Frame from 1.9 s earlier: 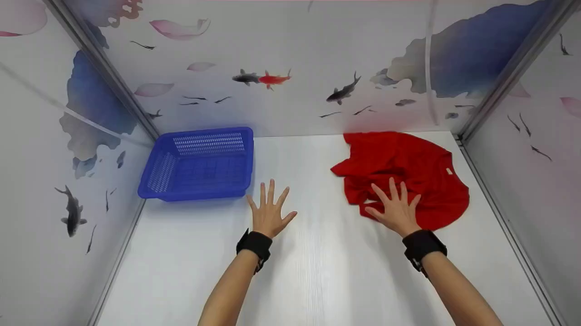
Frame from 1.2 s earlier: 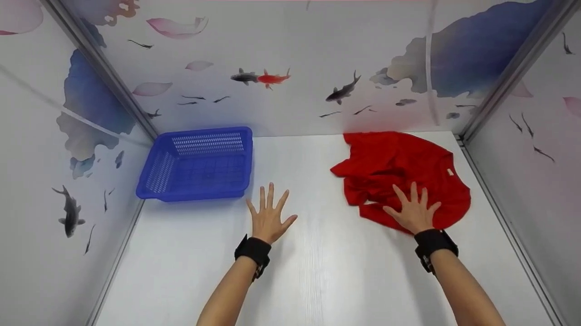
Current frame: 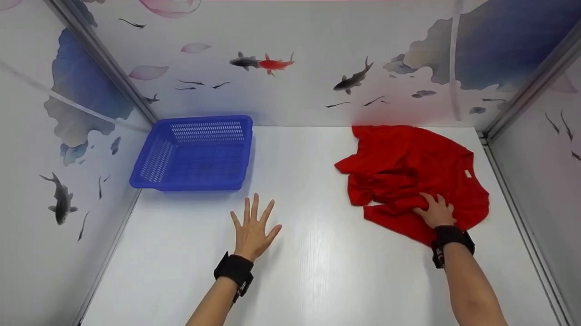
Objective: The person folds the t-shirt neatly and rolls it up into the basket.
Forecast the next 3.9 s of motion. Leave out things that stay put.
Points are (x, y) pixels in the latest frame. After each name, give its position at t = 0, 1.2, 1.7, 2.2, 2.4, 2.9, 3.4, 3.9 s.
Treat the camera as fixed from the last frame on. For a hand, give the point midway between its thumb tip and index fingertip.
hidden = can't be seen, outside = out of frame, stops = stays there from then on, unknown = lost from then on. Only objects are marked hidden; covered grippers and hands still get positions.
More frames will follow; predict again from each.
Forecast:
red t-shirt: (416, 179) (332, 203) (324, 208) (326, 208) (325, 209) (323, 216) (341, 217) (344, 217)
left hand: (281, 214) (275, 219) (274, 214) (274, 229) (276, 235) (261, 238) unknown
right hand: (420, 202) (325, 242) (349, 241) (374, 226) (371, 226) (401, 226) (453, 230) (444, 242)

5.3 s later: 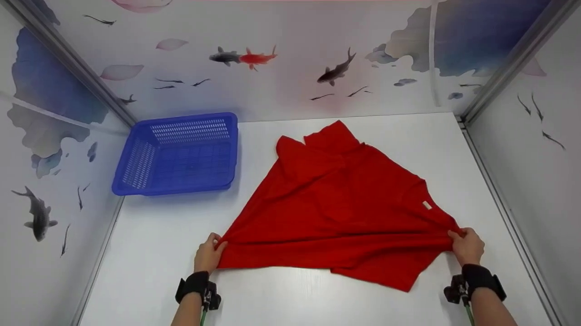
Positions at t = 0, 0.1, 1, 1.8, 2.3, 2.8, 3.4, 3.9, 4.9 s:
left hand: (230, 241) (231, 244) (273, 171) (291, 146) (277, 152) (259, 145) (280, 177) (278, 187) (267, 223)
right hand: (457, 231) (457, 234) (408, 178) (379, 151) (389, 151) (432, 143) (407, 177) (397, 183) (416, 219)

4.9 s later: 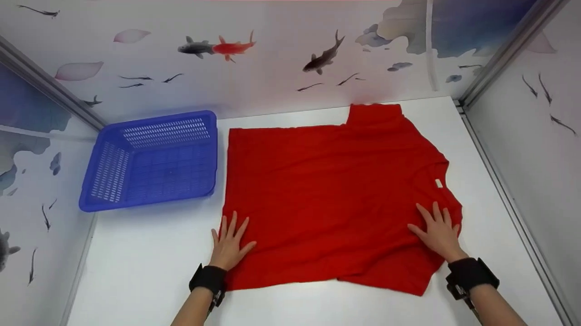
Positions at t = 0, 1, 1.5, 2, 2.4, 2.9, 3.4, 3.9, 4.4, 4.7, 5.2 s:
red t-shirt: (338, 201) (338, 201) (341, 203) (341, 205) (342, 201) (343, 189) stops
left hand: (257, 229) (230, 278) (230, 280) (230, 284) (224, 252) (229, 223) (232, 212) (232, 214) (297, 221) (358, 254) (380, 266)
right hand: (416, 216) (442, 264) (457, 269) (461, 271) (461, 245) (451, 212) (447, 208) (446, 212) (446, 242) (438, 255) (430, 255)

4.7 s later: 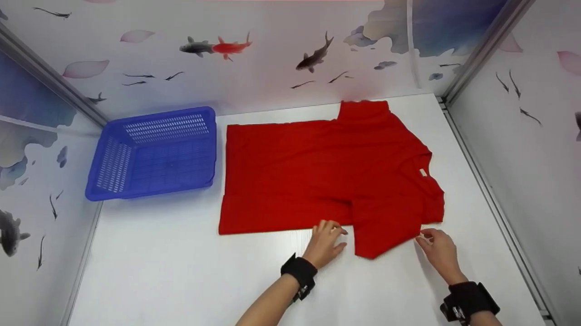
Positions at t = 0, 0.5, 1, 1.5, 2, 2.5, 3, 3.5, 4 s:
left hand: (349, 237) (368, 249) (371, 215) (363, 177) (359, 175) (359, 172) (357, 159) (341, 172) (247, 210)
right hand: (422, 237) (415, 238) (424, 207) (409, 170) (391, 180) (393, 182) (399, 149) (402, 165) (430, 206)

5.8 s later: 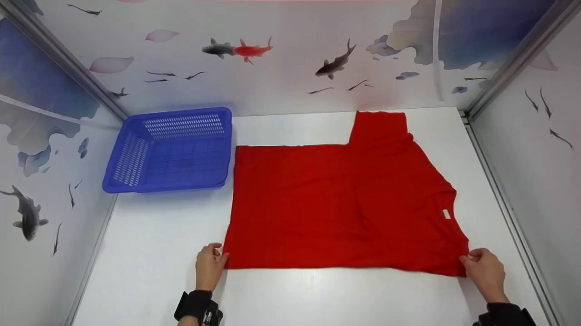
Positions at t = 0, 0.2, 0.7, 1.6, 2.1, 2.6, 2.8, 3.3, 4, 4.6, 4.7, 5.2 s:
red t-shirt: (348, 203) (349, 204) (349, 204) (346, 208) (347, 207) (346, 210) (347, 216) (346, 221) (347, 222) (340, 223) stops
left hand: (232, 249) (242, 228) (259, 173) (251, 148) (248, 148) (249, 165) (246, 174) (244, 198) (261, 193) (361, 173) (365, 174) (371, 174)
right hand: (468, 251) (461, 226) (429, 172) (413, 140) (414, 147) (426, 161) (431, 172) (436, 199) (445, 192) (427, 173) (427, 174) (426, 179)

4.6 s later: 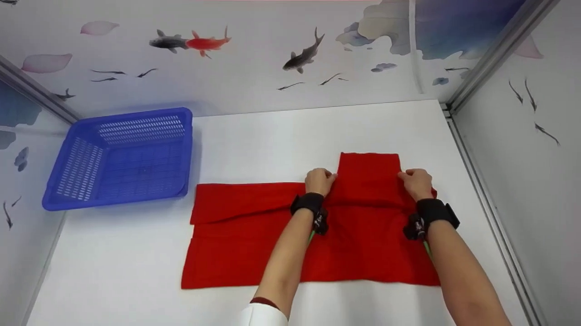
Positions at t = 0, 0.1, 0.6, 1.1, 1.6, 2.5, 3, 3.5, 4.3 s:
red t-shirt: (316, 230) (315, 229) (316, 232) (315, 233) (317, 233) (319, 233) (319, 234) (323, 232) (298, 211)
left hand: (337, 176) (341, 177) (347, 177) (348, 222) (345, 226) (341, 255) (306, 243) (248, 231) (254, 250)
right hand: (407, 173) (407, 175) (406, 180) (414, 230) (411, 236) (407, 279) (404, 270) (355, 248) (346, 197)

